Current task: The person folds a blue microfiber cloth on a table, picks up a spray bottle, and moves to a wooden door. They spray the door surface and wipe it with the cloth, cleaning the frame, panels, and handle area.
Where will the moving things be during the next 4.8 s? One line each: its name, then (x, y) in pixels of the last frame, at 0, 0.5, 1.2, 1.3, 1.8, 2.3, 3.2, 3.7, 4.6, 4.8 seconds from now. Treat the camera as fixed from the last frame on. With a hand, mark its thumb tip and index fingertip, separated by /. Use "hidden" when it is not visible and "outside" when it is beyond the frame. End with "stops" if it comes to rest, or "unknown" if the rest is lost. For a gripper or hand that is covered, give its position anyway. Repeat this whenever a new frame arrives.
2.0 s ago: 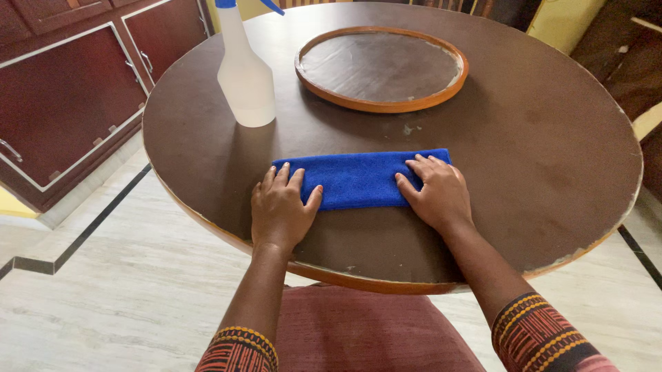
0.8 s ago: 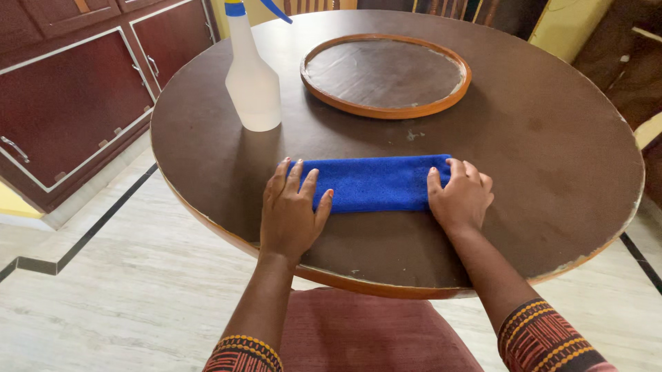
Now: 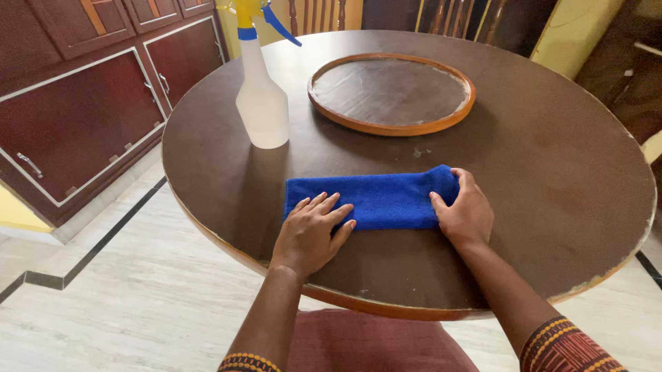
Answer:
blue microfiber cloth: (374, 200) (377, 202) (357, 198) (346, 197) (296, 194) (300, 198) (318, 221) stops
left hand: (354, 223)/(349, 206) (351, 226)/(348, 211) (323, 200)/(303, 167) (313, 196)/(295, 164) (282, 188)/(282, 163) (287, 206)/(286, 169) (298, 218)/(277, 189) (295, 223)/(275, 198) (303, 226)/(291, 207) (302, 225)/(291, 206)
right hand: (433, 193)/(457, 170) (445, 184)/(474, 158) (377, 169)/(405, 138) (364, 171)/(390, 139) (309, 204)/(325, 170) (350, 191)/(340, 179) (350, 193)/(350, 200) (351, 198)/(354, 202) (356, 257)/(350, 229) (368, 261)/(355, 231)

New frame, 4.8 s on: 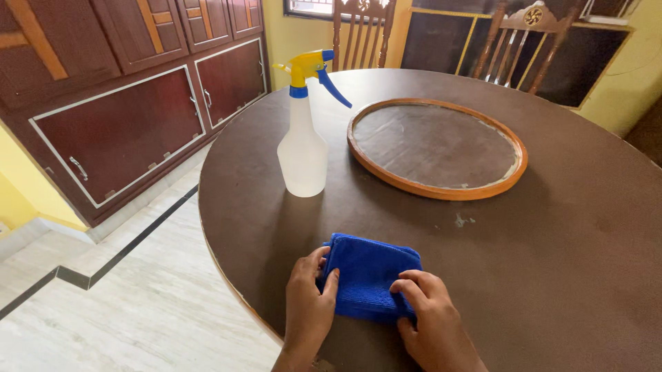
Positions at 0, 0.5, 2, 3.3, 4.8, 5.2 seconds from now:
blue microfiber cloth: (368, 276) (365, 275) (403, 227) (397, 218) (397, 230) (393, 156)
white spray bottle with yellow and blue trigger: (301, 138) (301, 138) (301, 138) (308, 130) (283, 145) (287, 122)
left hand: (336, 269)/(326, 246) (336, 272)/(324, 246) (332, 172)/(303, 144) (318, 109)/(287, 74) (313, 127)/(279, 83) (301, 123)/(291, 122)
right hand: (403, 320)/(393, 285) (372, 330)/(369, 281) (417, 226)/(419, 214) (411, 212)/(412, 210) (407, 223)/(408, 210) (407, 150)/(401, 114)

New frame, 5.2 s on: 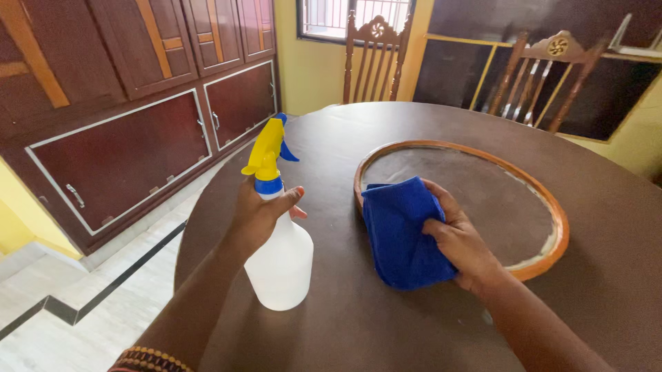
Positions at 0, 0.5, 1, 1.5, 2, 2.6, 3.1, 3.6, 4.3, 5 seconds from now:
blue microfiber cloth: (407, 234) (432, 151) (479, 110) (524, 91) (501, 111) (435, 97) (322, 82) (216, 59) (112, 49) outside
white spray bottle with yellow and blue trigger: (276, 236) (325, 221) (337, 230) (347, 250) (318, 253) (235, 229) (76, 159) outside outside outside
left hand: (300, 192)/(289, 188) (340, 207)/(337, 175) (358, 212)/(343, 209) (365, 213)/(325, 176) (347, 191)/(319, 187) (282, 145)/(254, 119) (139, 113)/(122, 90) (16, 101)/(4, 77) outside outside
right hand: (425, 230)/(419, 184) (437, 134)/(448, 131) (491, 90)/(489, 93) (544, 61)/(525, 68) (524, 88)/(515, 89) (460, 65)/(448, 70) (349, 18)/(348, 66) outside/(254, 49) outside/(160, 37) outside

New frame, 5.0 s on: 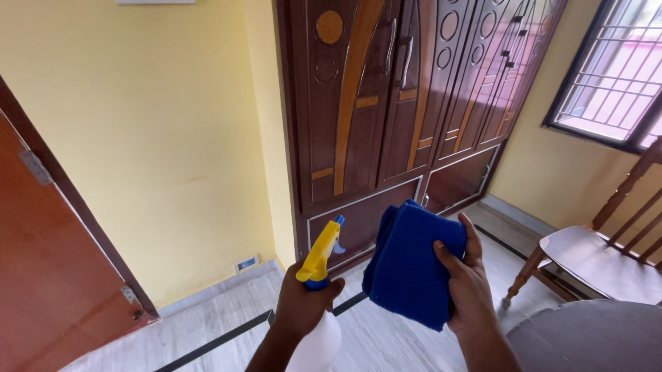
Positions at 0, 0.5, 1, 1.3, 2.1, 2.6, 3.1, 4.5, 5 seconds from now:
blue microfiber cloth: (414, 265) (391, 216) (365, 167) (357, 142) (359, 103) (363, 101) (358, 103) (313, 72) (320, 73)
white spray bottle with yellow and blue trigger: (314, 313) (297, 245) (283, 176) (283, 151) (304, 116) (312, 113) (307, 101) (294, 67) (297, 59)
left hand: (344, 281)/(333, 273) (319, 210)/(309, 208) (303, 151)/(296, 145) (303, 131)/(295, 129) (317, 102)/(309, 105) (323, 98)/(318, 102) (319, 88)/(313, 88) (308, 45)/(306, 43) (312, 34)/(309, 34)
right hand: (438, 242)/(461, 219) (412, 197)/(424, 181) (381, 154)/(381, 146) (365, 131)/(365, 125) (366, 92)/(369, 88) (366, 96)/(369, 91) (363, 68)/(368, 68) (305, 54)/(308, 34) (308, 28)/(310, 28)

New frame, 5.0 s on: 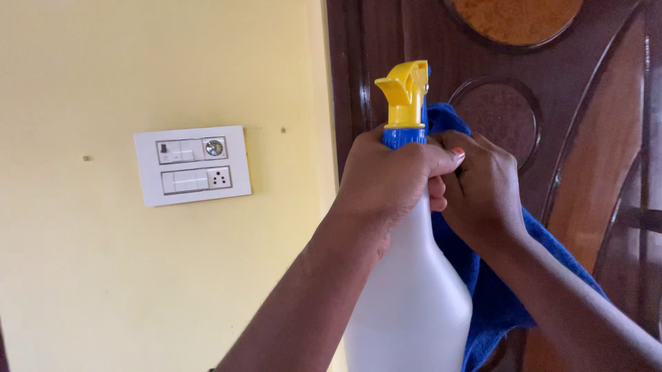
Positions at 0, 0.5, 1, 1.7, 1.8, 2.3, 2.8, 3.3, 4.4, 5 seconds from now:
blue microfiber cloth: (492, 281) (481, 258) (497, 190) (462, 211) (460, 207) (449, 195) (441, 192) (436, 185) (419, 120) (416, 98)
white spray bottle with yellow and blue trigger: (405, 248) (400, 218) (441, 185) (376, 168) (370, 167) (359, 145) (338, 126) (351, 128) (340, 116) (341, 112)
left hand: (455, 158)/(442, 162) (452, 130)/(433, 140) (490, 135)/(471, 104) (425, 88)/(414, 104) (417, 84)/(404, 103) (406, 60)/(395, 70) (396, 38)/(373, 38) (410, 39)/(402, 48) (405, 24)/(374, 36) (410, 31)/(376, 34)
right hand: (431, 157)/(437, 157) (425, 138)/(428, 135) (424, 99)/(436, 100) (410, 140)/(449, 67) (410, 143)/(441, 73) (409, 136)/(435, 82) (404, 138)/(425, 82) (372, 149)/(375, 86) (377, 41)/outside (373, 8)/outside

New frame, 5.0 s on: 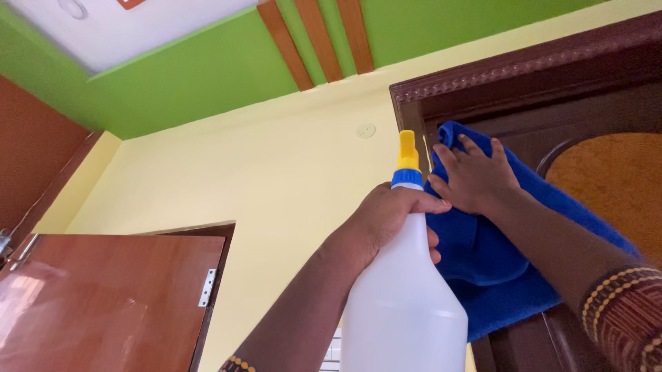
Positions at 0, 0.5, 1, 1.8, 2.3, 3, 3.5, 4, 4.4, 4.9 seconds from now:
blue microfiber cloth: (502, 243) (500, 232) (497, 231) (490, 226) (489, 229) (496, 223) (493, 226) (488, 224) (491, 223) (490, 228)
white spray bottle with yellow and blue trigger: (404, 274) (406, 273) (403, 280) (396, 279) stops
left hand: (444, 206)/(424, 208) (446, 210)/(426, 207) (450, 218)/(433, 226) (442, 226)/(417, 222) (443, 232)/(416, 220) (444, 239)/(417, 223) (443, 238)/(413, 219) (441, 242)/(407, 220) (439, 239)/(409, 219) (439, 238)/(413, 219)
right hand: (432, 180)/(442, 145) (432, 172)/(441, 138) (436, 165)/(445, 134) (427, 162)/(437, 151) (428, 158)/(438, 153) (419, 163)/(441, 148) (428, 158)/(445, 130) (426, 154)/(430, 137) (425, 156)/(434, 145) (420, 163)/(423, 149)

